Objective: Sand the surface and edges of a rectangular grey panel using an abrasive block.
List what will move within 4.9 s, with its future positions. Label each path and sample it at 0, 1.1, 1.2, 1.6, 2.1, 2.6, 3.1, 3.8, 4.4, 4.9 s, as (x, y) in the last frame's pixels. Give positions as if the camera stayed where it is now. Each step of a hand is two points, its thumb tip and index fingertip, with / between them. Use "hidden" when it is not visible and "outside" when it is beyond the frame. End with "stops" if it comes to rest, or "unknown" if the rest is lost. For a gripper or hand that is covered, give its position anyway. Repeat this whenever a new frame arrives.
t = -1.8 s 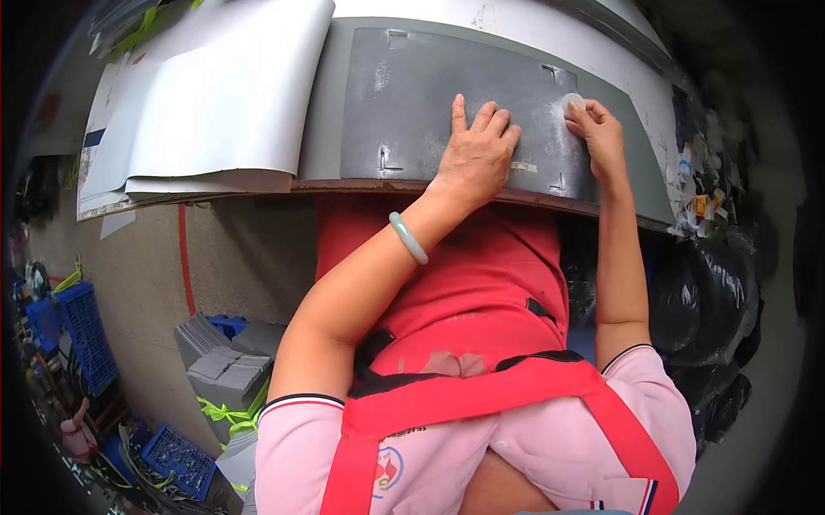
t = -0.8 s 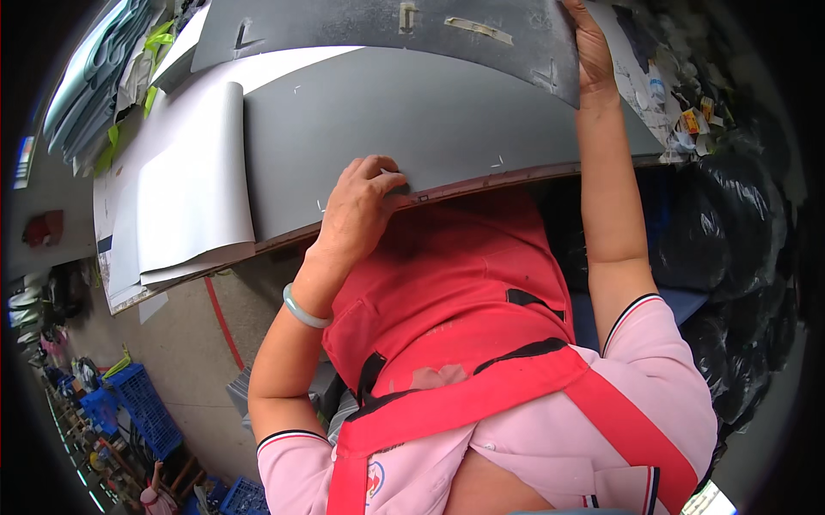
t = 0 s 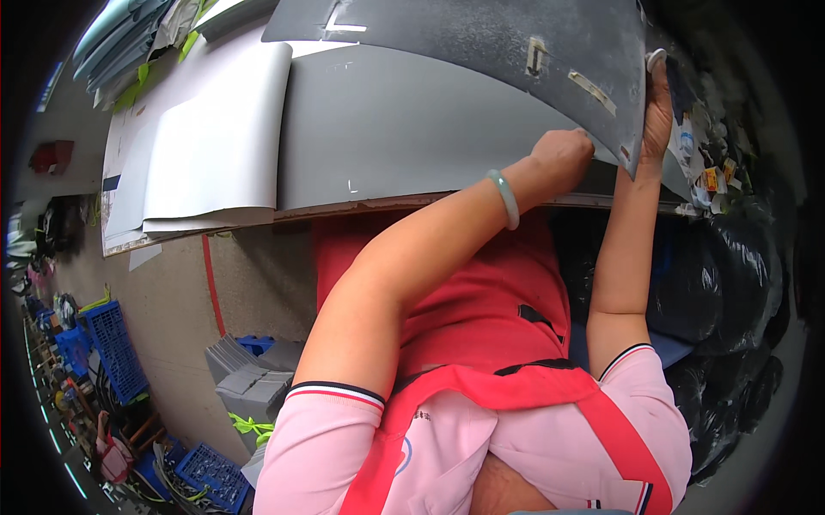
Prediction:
grey rectangular template panel: (496, 32) (435, 76) (430, 81) (430, 124) stops
small white disc block: (656, 59) (591, 54) (569, 56) (534, 91) (540, 92) (542, 94) (539, 94) (551, 96) (538, 177) (545, 172)
grey sheet with white back: (367, 129) (215, 146) (217, 145) stops
left hand: (579, 162)/(578, 162) (134, 237)/(130, 243) (130, 229)/(113, 238) (363, 207)/(362, 187) (362, 204)/(367, 188) (366, 205)/(369, 195) (367, 204)/(368, 193) (488, 163)/(480, 158) (478, 150)/(487, 127) (479, 149)/(485, 127)
right hand: (664, 71)/(642, 50) (591, 57)/(564, 49) (570, 59)/(549, 56) (530, 91)/(533, 99) (535, 95)/(535, 98) (539, 97)/(541, 100) (535, 96)/(538, 98) (544, 96)/(545, 99) (539, 182)/(536, 178) (541, 176)/(544, 167)

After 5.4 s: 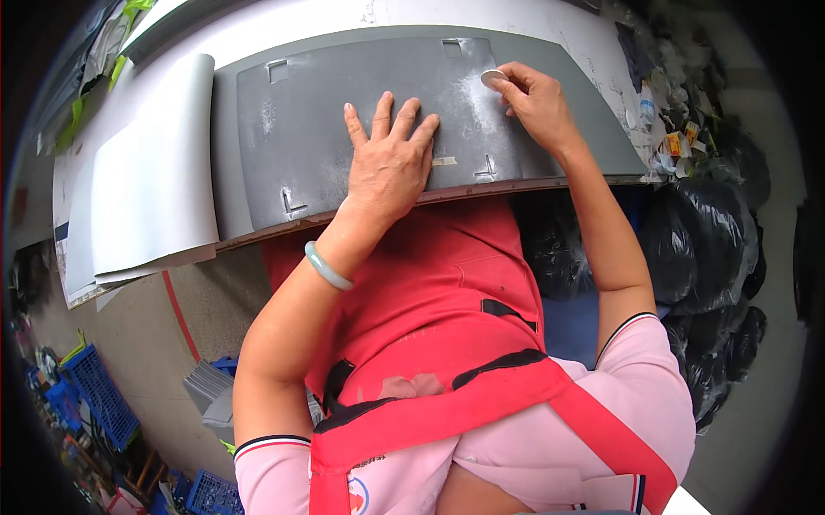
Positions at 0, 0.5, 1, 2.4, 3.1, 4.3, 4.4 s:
small white disc block: (494, 79) (452, 34) (469, 37) (284, 62) (305, 186) (507, 62) (510, 63)
right hand: (492, 80)/(490, 81) (450, 35)/(453, 32) (462, 34)/(465, 25) (283, 53)/(286, 54) (293, 181)/(302, 175) (509, 65)/(510, 68) (510, 62)/(509, 65)

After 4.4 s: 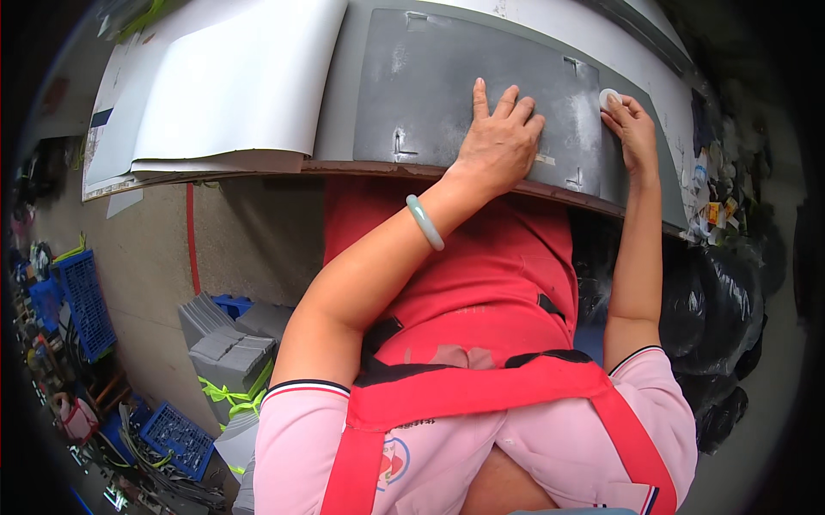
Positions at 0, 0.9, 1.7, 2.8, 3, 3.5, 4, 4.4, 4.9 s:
grey rectangular template panel: (477, 95) (517, 68) (514, 77) (572, 74) (565, 79) (542, 78) (521, 84) (509, 89) (508, 98)
small white disc block: (610, 99) (625, 96) (620, 95) (683, 158) (672, 154) (658, 126) (637, 109) (606, 97) (602, 100)
grey sheet with white back: (339, 90) (366, 104) (344, 104) (365, 82) (366, 8) (247, 74) (230, 84) (251, 67) (251, 67)
left hand: (535, 136)/(537, 120) (476, 170)/(480, 154) (451, 158)/(464, 151) (562, 35)/(580, 32) outside (140, 138)/(139, 143) (118, 162)/(97, 178) (412, 142)/(415, 122) (420, 165)/(427, 147)
right hand: (611, 98)/(608, 100) (631, 102)/(607, 86) (625, 102)/(605, 87) (685, 163)/(671, 137) (674, 161)/(659, 138) (661, 130)/(637, 109) (638, 109)/(617, 92) (604, 95)/(600, 101) (600, 97)/(595, 101)

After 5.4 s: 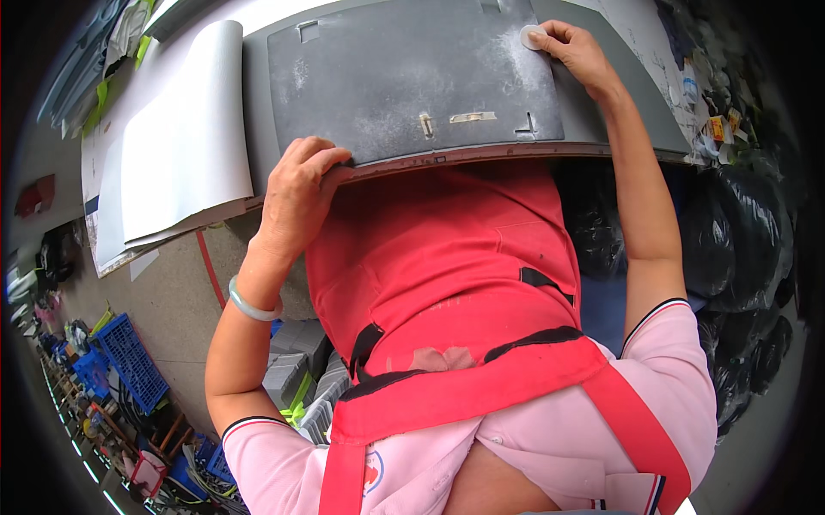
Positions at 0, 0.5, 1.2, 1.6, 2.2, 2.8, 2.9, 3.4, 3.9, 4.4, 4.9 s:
small white disc block: (531, 36) (531, 37) (529, 37) (537, 39) (535, 112) (541, 118) (540, 120) (513, 14) outside outside (505, 1)
left hand: (344, 171)/(345, 155) (340, 169)/(342, 158) (341, 168)/(341, 156) (407, 137)/(400, 127) (447, 91)/(452, 69) (446, 87)/(454, 66) (447, 86)/(453, 64) (445, 96)/(456, 72) stops
right hand: (531, 35)/(529, 39) (527, 37)/(530, 42) (524, 37)/(526, 41) (530, 39)/(532, 43) (535, 113)/(533, 108) (537, 118)/(539, 116) (536, 116)/(539, 112) (509, 16)/(513, 15) outside outside outside

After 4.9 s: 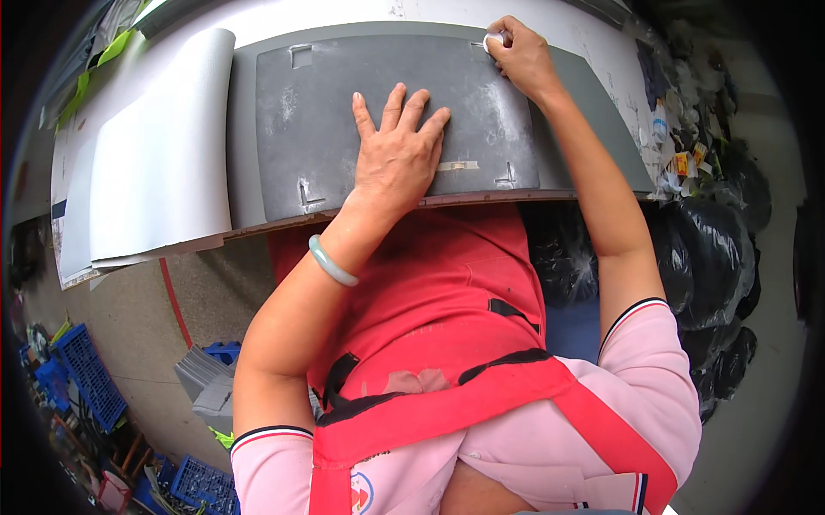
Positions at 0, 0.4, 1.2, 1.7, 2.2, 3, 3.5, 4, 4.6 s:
grey rectangular template panel: (396, 116) (396, 116) (396, 116) (396, 116) (396, 116) (396, 116) (402, 104) (380, 84) (431, 69)
small white disc block: (495, 42) (411, 23) (307, 42) (314, 123) (322, 193) (463, 67) (511, 85) (611, 51) (607, 72)
grey sheet with white back: (244, 135) (244, 135) (244, 135) (244, 135) (244, 135) (244, 135) (244, 135) (275, 193) (300, 165)
left hand: (433, 135)/(442, 111) (438, 136)/(440, 108) (443, 137)/(440, 107) (447, 129)/(443, 98) (451, 135)/(444, 98) (448, 127)/(445, 103) (442, 139)/(451, 116) (432, 202)/(438, 179) (453, 187)/(464, 172)
right hand: (486, 39)/(490, 33) (408, 24)/(410, 22) (305, 36)/(303, 36) (309, 112)/(316, 110) (319, 184)/(322, 178) (456, 75)/(460, 74) (518, 84)/(514, 82) (613, 70)/(604, 54) (640, 105)/(633, 86)

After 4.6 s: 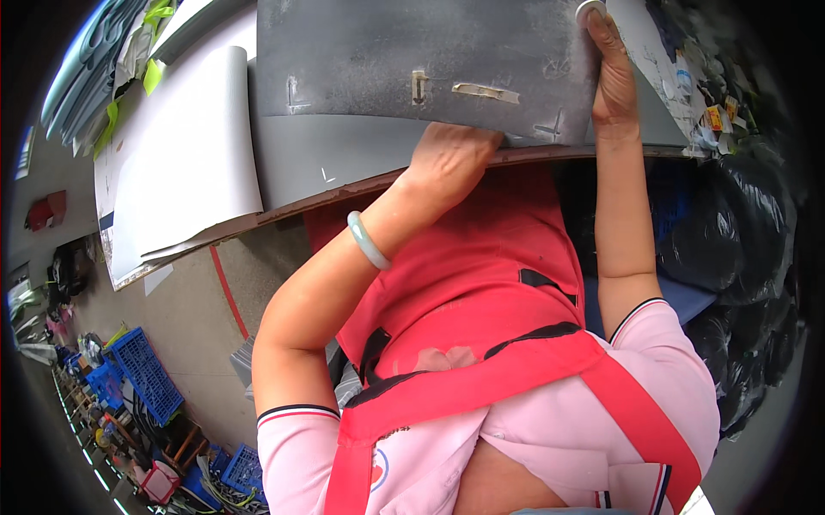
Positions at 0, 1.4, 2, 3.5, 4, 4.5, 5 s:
grey rectangular template panel: (425, 45) (480, 65) (444, 77) (410, 95) (410, 92) (401, 93) (400, 97)
small white disc block: (590, 12) (606, 73) (577, 52) (517, 41) (513, 41) (523, 44) (523, 109)
grey sheet with white back: (322, 152) (197, 157) (186, 170) (195, 162) stops
left hand: (472, 154)/(482, 139) (126, 241)/(129, 243) (125, 267)/(116, 275) (349, 185)/(341, 180) (346, 187)/(336, 179) (450, 126)/(444, 123) (444, 103)/(452, 82)
right hand: (634, 39)/(621, 20) (607, 74)/(579, 61) (576, 56)/(558, 49) (513, 43)/(515, 48) (504, 44)/(508, 48) (514, 44)/(518, 49) (520, 111)/(521, 109)

